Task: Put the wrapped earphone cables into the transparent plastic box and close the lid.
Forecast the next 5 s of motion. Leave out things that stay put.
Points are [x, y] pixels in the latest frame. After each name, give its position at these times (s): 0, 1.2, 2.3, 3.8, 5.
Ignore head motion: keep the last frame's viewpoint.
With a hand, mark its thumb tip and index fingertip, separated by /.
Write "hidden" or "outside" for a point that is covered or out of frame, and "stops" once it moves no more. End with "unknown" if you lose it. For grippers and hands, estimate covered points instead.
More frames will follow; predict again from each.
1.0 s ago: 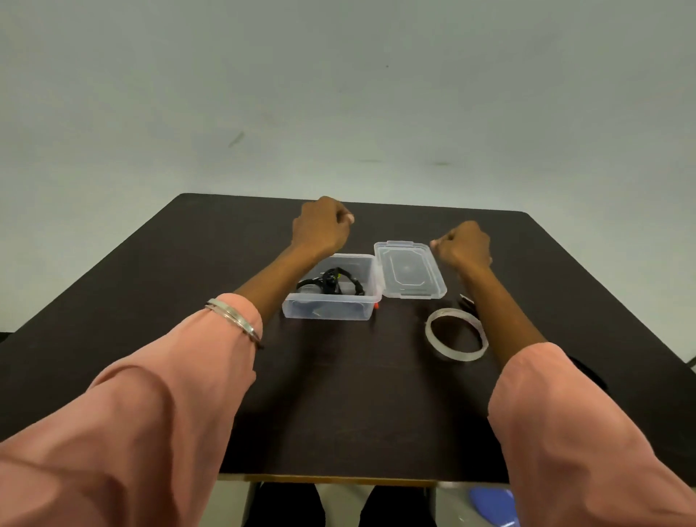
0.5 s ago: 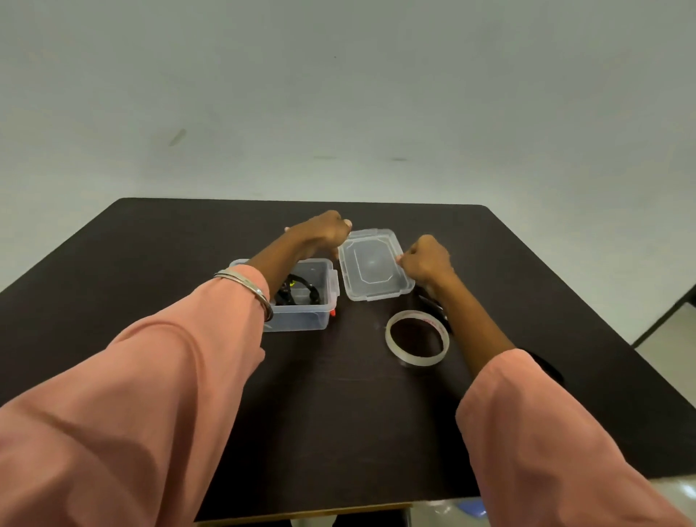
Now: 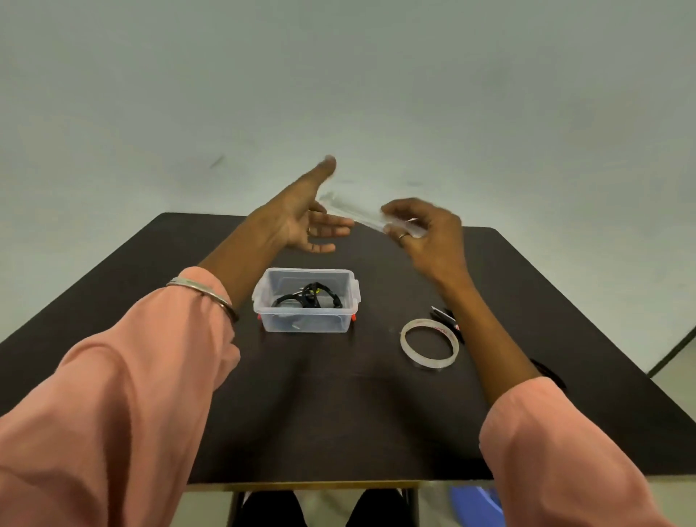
transparent plastic lid: [370, 215] [307, 286] [310, 285] [495, 263] [495, 263]
transparent plastic box with red latches: [307, 302] [309, 307] [310, 306] [494, 279] [494, 279]
roll of clear tape: [430, 343] [430, 343] [430, 343] [432, 341] [533, 364]
black-handled scissors: [476, 339] [476, 339] [476, 339] [498, 353] [597, 375]
left hand: [339, 166]/[335, 213] [267, 275]/[266, 291] [261, 267]/[259, 285] [453, 335]/[440, 303] [549, 396]/[511, 317]
right hand: [385, 227]/[384, 208] [346, 276]/[357, 289] [341, 283]/[355, 288] [475, 326]/[491, 330] [559, 356]/[579, 360]

